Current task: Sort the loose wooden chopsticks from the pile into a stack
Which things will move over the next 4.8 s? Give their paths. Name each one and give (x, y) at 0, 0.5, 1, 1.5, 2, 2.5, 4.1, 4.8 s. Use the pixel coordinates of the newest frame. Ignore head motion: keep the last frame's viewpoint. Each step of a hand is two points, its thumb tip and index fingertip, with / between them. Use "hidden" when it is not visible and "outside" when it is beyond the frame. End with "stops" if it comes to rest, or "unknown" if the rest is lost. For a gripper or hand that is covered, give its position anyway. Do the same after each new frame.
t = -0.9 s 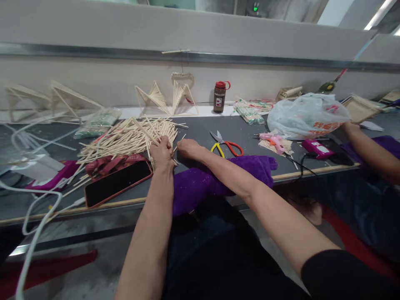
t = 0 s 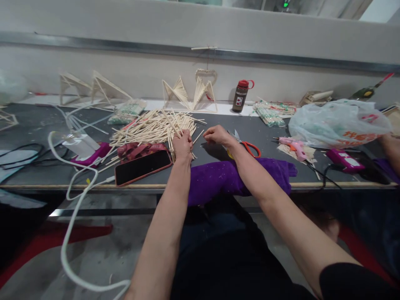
scissors with red and yellow handles: (242, 144) (242, 144) (242, 144) (242, 144) (242, 144) (242, 144) (236, 137) (241, 129)
small bunch of wooden chopsticks: (179, 133) (179, 133) (178, 133) (178, 132) (178, 132) (178, 132) (214, 131) (213, 129)
left hand: (190, 130)/(187, 134) (190, 130)/(187, 135) (189, 130)/(187, 135) (190, 128)/(187, 134) (191, 129)/(188, 134) (191, 129)/(187, 134) (223, 139)/(219, 143) (224, 131)/(224, 136)
right hand: (208, 139)/(204, 139) (201, 144)/(200, 144) (215, 132)/(212, 134) (228, 143)/(223, 145) (225, 143)/(223, 144) (234, 127)/(230, 128) (242, 134)/(242, 135) (230, 129)/(235, 134)

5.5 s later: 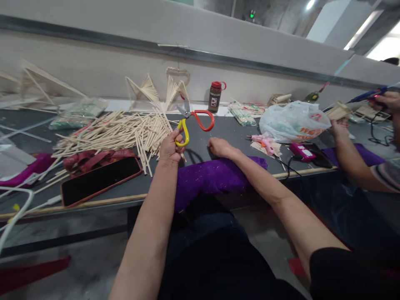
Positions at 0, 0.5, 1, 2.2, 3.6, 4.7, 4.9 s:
right hand: (214, 149)/(210, 149) (212, 137)/(208, 137) (209, 140)/(204, 141) (217, 144)/(215, 145) (212, 154)/(212, 155) (217, 139)/(215, 141) (214, 141)/(214, 142)

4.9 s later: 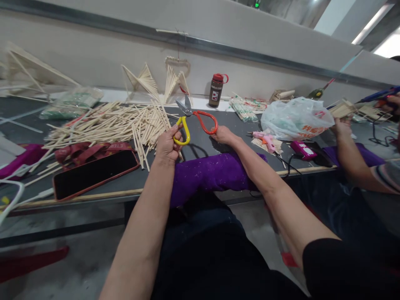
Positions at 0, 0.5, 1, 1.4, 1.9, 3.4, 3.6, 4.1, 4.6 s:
right hand: (213, 136)/(213, 137) (224, 142)/(222, 143) (220, 144)/(219, 146) (218, 138)/(217, 139) (223, 137)/(222, 140) (218, 144)/(217, 147) stops

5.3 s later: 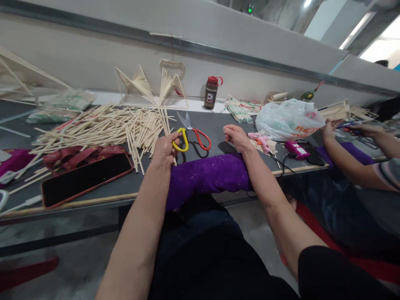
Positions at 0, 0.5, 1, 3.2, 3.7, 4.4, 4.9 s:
scissors with red and yellow handles: (190, 133) (192, 138) (194, 139) (199, 139) (245, 149) (251, 151) (251, 151)
right hand: (224, 131)/(225, 130) (227, 123)/(228, 124) (205, 127)/(206, 127) (202, 143)/(202, 139) (250, 146)/(243, 142) (276, 137)/(274, 138) (268, 149)/(266, 148)

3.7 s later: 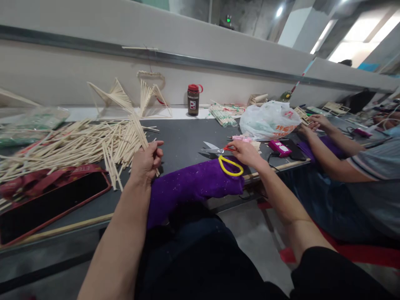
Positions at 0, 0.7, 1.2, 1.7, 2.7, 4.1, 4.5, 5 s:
small bunch of wooden chopsticks: (143, 142) (143, 147) (144, 147) (150, 139) (158, 141) (156, 137) (174, 139) (167, 143)
left hand: (158, 143)/(163, 144) (150, 142)/(155, 141) (151, 142)/(157, 142) (157, 133)/(164, 133) (163, 144)/(165, 141) (162, 146)/(169, 147) (166, 152)/(168, 154) (174, 149)/(171, 154)
right hand: (234, 151)/(227, 147) (258, 139)/(256, 140) (252, 151)/(251, 150) (190, 146)/(188, 151) (168, 163)/(171, 164) (165, 157)/(167, 159) (165, 146)/(168, 150) (169, 143)/(171, 144)

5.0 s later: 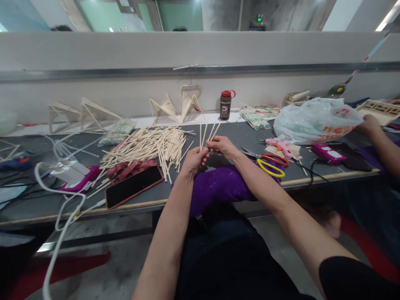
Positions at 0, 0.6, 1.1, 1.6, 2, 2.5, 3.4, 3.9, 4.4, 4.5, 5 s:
right hand: (206, 144)/(208, 144) (208, 144)/(208, 146) (210, 146)/(211, 147) (211, 145)/(210, 146) (210, 145)/(209, 147) (213, 142)/(213, 143) (216, 135)/(217, 136) (219, 136)/(219, 136) stops

